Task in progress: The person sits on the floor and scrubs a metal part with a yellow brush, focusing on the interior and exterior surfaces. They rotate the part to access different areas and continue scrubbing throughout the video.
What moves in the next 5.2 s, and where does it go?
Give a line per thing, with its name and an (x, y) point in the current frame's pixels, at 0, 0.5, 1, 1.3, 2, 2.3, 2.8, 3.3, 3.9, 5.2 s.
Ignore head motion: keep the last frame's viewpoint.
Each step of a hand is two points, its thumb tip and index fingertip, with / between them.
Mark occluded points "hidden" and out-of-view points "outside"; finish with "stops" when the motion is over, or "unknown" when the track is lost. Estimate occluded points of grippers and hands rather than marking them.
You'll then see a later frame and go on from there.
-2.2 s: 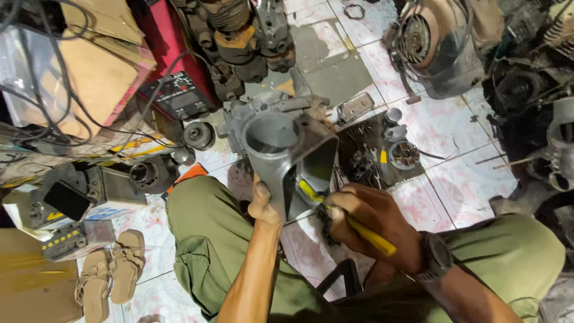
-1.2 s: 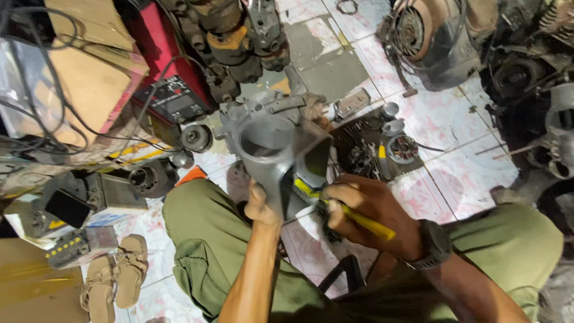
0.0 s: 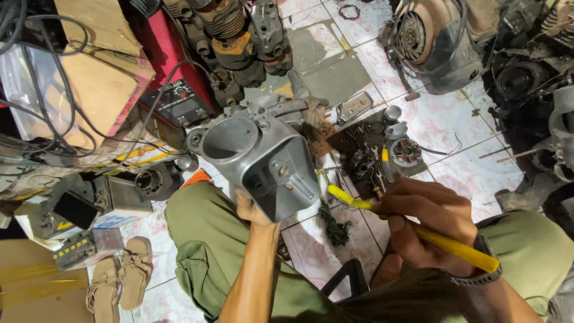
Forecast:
gray metal engine housing: (265, 165) (283, 161) (309, 170) (318, 170) (314, 168) (313, 165) (317, 164) (332, 182) (336, 182) (329, 180)
yellow brush: (404, 223) (377, 219) (356, 225) (355, 205) (357, 186) (358, 164) (350, 162) (352, 167) (346, 171) (345, 169)
left hand: (247, 185)/(269, 153) (254, 175)/(285, 150) (276, 170)/(331, 167) (285, 173)/(325, 170) (282, 171)/(323, 164) (283, 166)/(313, 158) (287, 166)/(325, 154) (310, 170)/(342, 175) (312, 169)/(352, 171) (306, 170)/(338, 172)
right hand: (395, 217)/(378, 210) (369, 222)/(365, 208) (342, 231)/(335, 222) (340, 213)/(337, 203) (349, 198)/(366, 189) (360, 179)/(367, 158) (352, 170)/(356, 160) (359, 175)/(351, 156) (350, 164)/(357, 161) (360, 163)/(355, 164)

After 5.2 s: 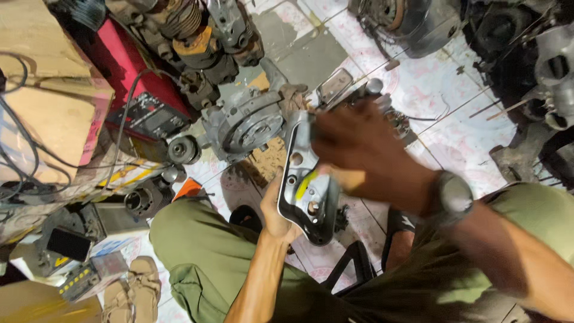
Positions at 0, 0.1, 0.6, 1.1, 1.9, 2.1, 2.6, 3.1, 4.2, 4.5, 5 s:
yellow brush: (318, 170) (314, 179) (313, 177) (313, 178) (314, 178) (314, 170) (312, 181) (303, 181) (309, 176) (304, 184) (309, 184)
left hand: (282, 174)/(316, 170) (284, 176)/(303, 170) (282, 179)/(317, 170) (282, 177)/(309, 166) (282, 177)/(314, 171) (279, 176)/(311, 170) (280, 176)/(303, 179) (276, 179)/(298, 175) (272, 176)/(303, 172) (272, 175)/(304, 170) (274, 178)/(303, 180)
right hand: (334, 159)/(328, 163) (337, 185)/(313, 168) (328, 180)/(315, 164) (327, 182)/(317, 169) (332, 172)/(319, 165) (332, 178)/(315, 162) (334, 180)/(322, 172) (320, 174)/(314, 179) (334, 178)/(316, 170) (328, 180)/(312, 180) (336, 190)/(309, 175)

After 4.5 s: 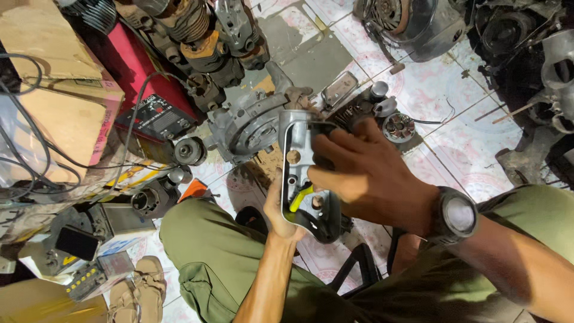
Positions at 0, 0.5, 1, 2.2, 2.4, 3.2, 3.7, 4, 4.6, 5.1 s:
yellow brush: (313, 185) (317, 185) (322, 176) (349, 131) (354, 127) (328, 181) (326, 183) (325, 190) (324, 195) (322, 198)
left hand: (279, 176)/(312, 171) (281, 179)/(310, 181) (281, 178)/(317, 170) (280, 179)/(310, 163) (281, 179)/(320, 161) (278, 187)/(302, 172) (274, 179)/(302, 158) (270, 174)/(311, 161) (263, 180)/(301, 160) (267, 182)/(299, 164)
right hand: (337, 181)/(321, 181) (344, 191)/(317, 176) (342, 178)/(327, 169) (343, 122)/(374, 126) (359, 121)/(376, 125) (353, 208)/(336, 195) (343, 208)/(334, 200) (334, 218)/(332, 207) (334, 228)/(328, 207) (338, 226)/(328, 225)

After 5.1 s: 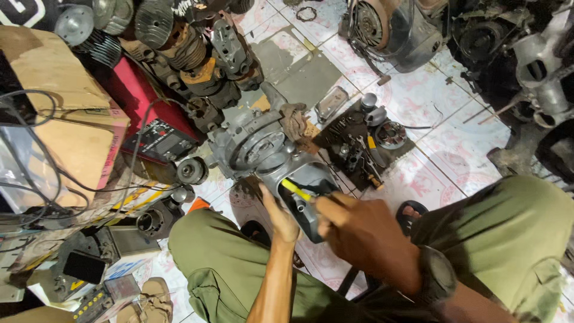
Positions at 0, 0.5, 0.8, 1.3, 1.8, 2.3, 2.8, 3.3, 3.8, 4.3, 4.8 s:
gray metal engine housing: (300, 190) (300, 191) (292, 192) (309, 196) (308, 199) (310, 196) (308, 194) (309, 191) (306, 192) (308, 194) (309, 198)
yellow brush: (314, 200) (310, 201) (316, 204) (315, 207) (312, 206) (304, 198) (301, 199) (299, 198) (298, 202) (302, 206) (306, 209)
left hand: (263, 191)/(292, 172) (261, 190)/(294, 171) (256, 201)/(278, 176) (276, 216)/(286, 197) (274, 218)/(293, 192) (274, 216)/(296, 190) (273, 214)/(289, 187) (277, 214)/(297, 192) stops
right hand: (331, 225)/(322, 225) (332, 219)/(320, 223) (326, 227)/(326, 226) (333, 222)/(337, 229) (320, 223)/(320, 221) (315, 216)/(314, 219) (309, 217)/(311, 222) (311, 218)/(306, 218) (307, 221)/(313, 229) (315, 223)/(314, 231) (319, 225)/(319, 235)

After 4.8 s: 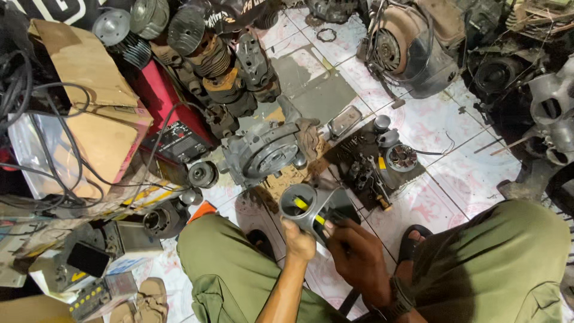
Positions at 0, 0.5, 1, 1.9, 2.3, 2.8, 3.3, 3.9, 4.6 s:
yellow brush: (321, 220) (321, 218) (319, 218) (317, 223) (316, 216) (319, 210) (325, 204) (327, 208) (328, 207)
left hand: (286, 224)/(307, 205) (279, 221)/(315, 202) (277, 223)/(317, 209) (279, 218)/(310, 204) (279, 216)/(303, 196) (280, 217)/(300, 198) (290, 219)/(315, 199) (294, 217)/(318, 205) (298, 213)/(317, 204)
right hand: (333, 237)/(333, 247) (332, 237)/(332, 243) (329, 237)/(325, 234) (329, 242)/(329, 242) (327, 237)/(328, 242) (326, 229)/(328, 237) (332, 225)/(333, 228) (333, 229)/(334, 236) (333, 220)/(335, 225)

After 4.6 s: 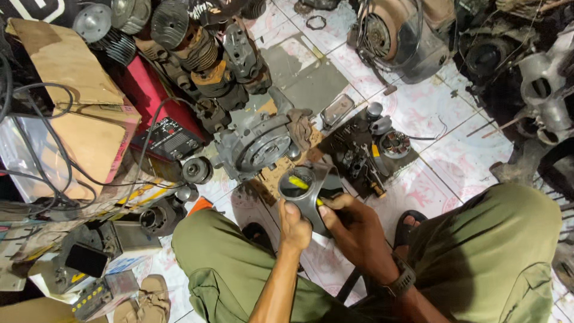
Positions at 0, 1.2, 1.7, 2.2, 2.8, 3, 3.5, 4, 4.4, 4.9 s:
gray metal engine housing: (312, 194) (308, 199) (307, 199) (310, 206) (319, 222) (320, 226) (321, 237) (321, 239) (315, 241) (313, 238)
yellow brush: (318, 201) (372, 207) (346, 195) (362, 149) (375, 144) (353, 161) (356, 167) (364, 159) (375, 149) (358, 168)
left hand: (289, 208)/(310, 199) (259, 186)/(296, 167) (258, 190)/(299, 172) (264, 191)/(301, 185) (277, 189)/(314, 191) (279, 188)/(316, 190) (272, 183)/(295, 184) (270, 186)/(294, 187) (271, 190)/(295, 189) (268, 195)/(292, 194)
right hand: (323, 213)/(325, 218) (375, 223)/(378, 212) (355, 215)/(349, 200) (380, 171)/(392, 148) (380, 139)/(381, 135) (339, 173)/(338, 168) (344, 192)/(345, 170) (352, 163)/(357, 160) (376, 148)/(377, 146) (351, 172)/(348, 166)

